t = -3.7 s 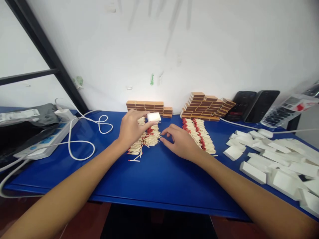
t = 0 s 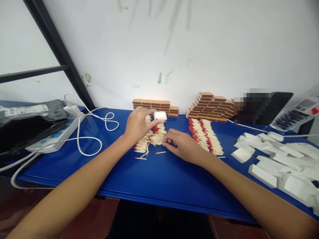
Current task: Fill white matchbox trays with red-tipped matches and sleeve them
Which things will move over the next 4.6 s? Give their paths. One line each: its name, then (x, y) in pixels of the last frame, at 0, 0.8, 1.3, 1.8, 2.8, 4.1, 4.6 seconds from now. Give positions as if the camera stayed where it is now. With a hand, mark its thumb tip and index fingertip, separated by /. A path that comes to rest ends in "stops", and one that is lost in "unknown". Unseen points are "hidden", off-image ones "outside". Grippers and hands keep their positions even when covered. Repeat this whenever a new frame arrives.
white matchbox tray: (160, 116) (161, 119) (169, 131) (162, 120) (161, 120) (170, 130) (171, 131)
red-tipped match: (160, 153) (161, 152) (170, 132) hidden hidden hidden hidden
red-tipped match: hidden hidden hidden hidden (166, 137) (171, 130) hidden
left hand: (161, 119)/(158, 113) (162, 124)/(158, 115) (172, 140)/(168, 126) (163, 124)/(159, 116) (163, 126)/(159, 118) (172, 138)/(170, 125) (172, 139)/(169, 125)
right hand: (167, 143)/(166, 145) (168, 149)/(169, 152) (177, 132)/(176, 133) (166, 142)/(166, 141) (172, 138)/(171, 140) (177, 130)/(176, 132) (179, 129)/(176, 131)

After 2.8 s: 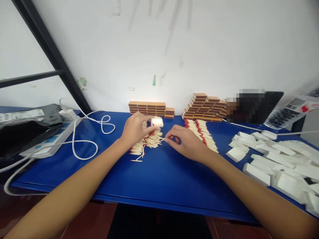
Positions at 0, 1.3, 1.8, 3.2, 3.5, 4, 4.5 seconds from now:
white matchbox tray: (157, 122) (166, 131) (167, 132) (156, 121) (165, 129) (158, 121) (158, 121)
red-tipped match: (161, 139) (167, 131) hidden hidden hidden hidden hidden
left hand: (159, 128)/(154, 120) (168, 140)/(165, 126) (168, 140)/(165, 127) (157, 124)/(154, 117) (165, 136)/(163, 124) (159, 125)/(156, 117) (159, 124)/(155, 117)
right hand: (168, 139)/(167, 141) (173, 132)/(171, 134) (174, 131)/(172, 132) (168, 135)/(167, 136) (174, 129)/(173, 130) (163, 138)/(162, 138) (162, 142)/(160, 144)

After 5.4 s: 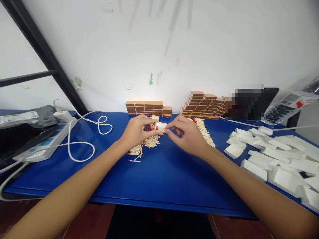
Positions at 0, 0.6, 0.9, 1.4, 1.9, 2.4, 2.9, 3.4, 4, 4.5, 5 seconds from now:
white matchbox tray: (161, 127) (162, 130) (163, 130) (163, 132) (165, 135) (163, 130) (155, 120) (154, 121) (159, 126) (162, 128) (156, 122)
left hand: (163, 134)/(159, 123) (165, 139)/(162, 125) (165, 140)/(163, 127) (166, 142)/(163, 128) (167, 144)/(165, 131) (164, 137)/(161, 126) (155, 125)/(151, 118) (155, 124)/(151, 118) (160, 132)/(157, 121) (163, 134)/(159, 124) (156, 127)/(153, 119)
right hand: (169, 129)/(166, 131) (170, 133)/(166, 134) (171, 135)/(166, 137) (169, 133)/(168, 135) (168, 134)/(166, 134) (170, 128)/(171, 130) (153, 145)/(154, 143) (155, 142)/(155, 143) (168, 128)/(168, 130) (170, 129)/(167, 128) (157, 144)/(156, 142)

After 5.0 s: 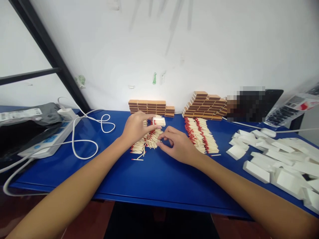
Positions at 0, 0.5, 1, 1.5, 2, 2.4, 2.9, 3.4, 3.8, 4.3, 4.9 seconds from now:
left hand: (159, 126)/(156, 118) (159, 125)/(155, 117) (158, 124)/(154, 117) (158, 124)/(155, 117) (157, 124)/(155, 116) (158, 125)/(155, 117) (163, 132)/(160, 122) (160, 128)/(157, 119) (158, 124)/(154, 116) stops
right hand: (159, 143)/(159, 141) (154, 143)/(153, 144) (158, 140)/(157, 142) (157, 144)/(153, 142) (153, 144)/(153, 143) (155, 143)/(155, 145) (171, 127)/(169, 129) (169, 131)/(166, 132) (153, 144)/(154, 143) (153, 143)/(153, 144) (155, 140)/(156, 143)

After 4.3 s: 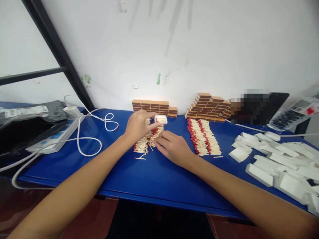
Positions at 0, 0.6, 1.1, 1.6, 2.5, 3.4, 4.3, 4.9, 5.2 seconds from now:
white matchbox tray: (161, 119) (160, 119) (160, 119) (161, 120) (160, 119) (165, 126) (162, 121) stops
left hand: (161, 124)/(157, 115) (162, 123)/(157, 115) (161, 123)/(158, 116) (162, 123)/(158, 116) (160, 122)/(157, 115) (167, 133)/(163, 122) (164, 127)/(159, 118) stops
right hand: (156, 142)/(156, 143) (158, 140)/(159, 142) (156, 143)/(152, 142) (157, 143)/(152, 145) (160, 139)/(158, 140) (174, 128)/(174, 129) (172, 133)/(171, 134) (163, 146)/(162, 148) (165, 147)/(166, 149)

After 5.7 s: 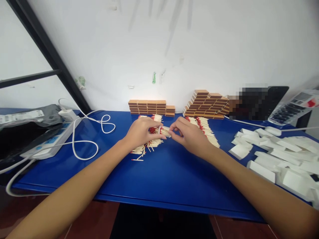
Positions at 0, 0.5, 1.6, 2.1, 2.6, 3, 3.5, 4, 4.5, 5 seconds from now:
white matchbox tray: (165, 131) (165, 131) (162, 125) (159, 122) (159, 121) (157, 122) (161, 130) (163, 132) (160, 126) (157, 121)
red-tipped match: hidden hidden hidden hidden hidden (160, 139) (164, 133) (164, 132) hidden hidden
left hand: (167, 139)/(164, 127) (167, 139)/(164, 127) (163, 131)/(159, 122) (161, 126)/(155, 118) (160, 126)/(156, 117) (158, 127)/(154, 118) (161, 134)/(159, 125) (165, 137)/(160, 127) (162, 131)/(158, 123) (158, 125)/(154, 118)
right hand: (171, 132)/(171, 133) (171, 131)/(171, 133) (170, 132)/(170, 134) (159, 143)/(159, 143) (162, 142)/(161, 143) (168, 141)/(166, 142) (170, 135)/(170, 136) (171, 135)/(170, 135) (173, 128)/(173, 129) (164, 138)/(164, 140)

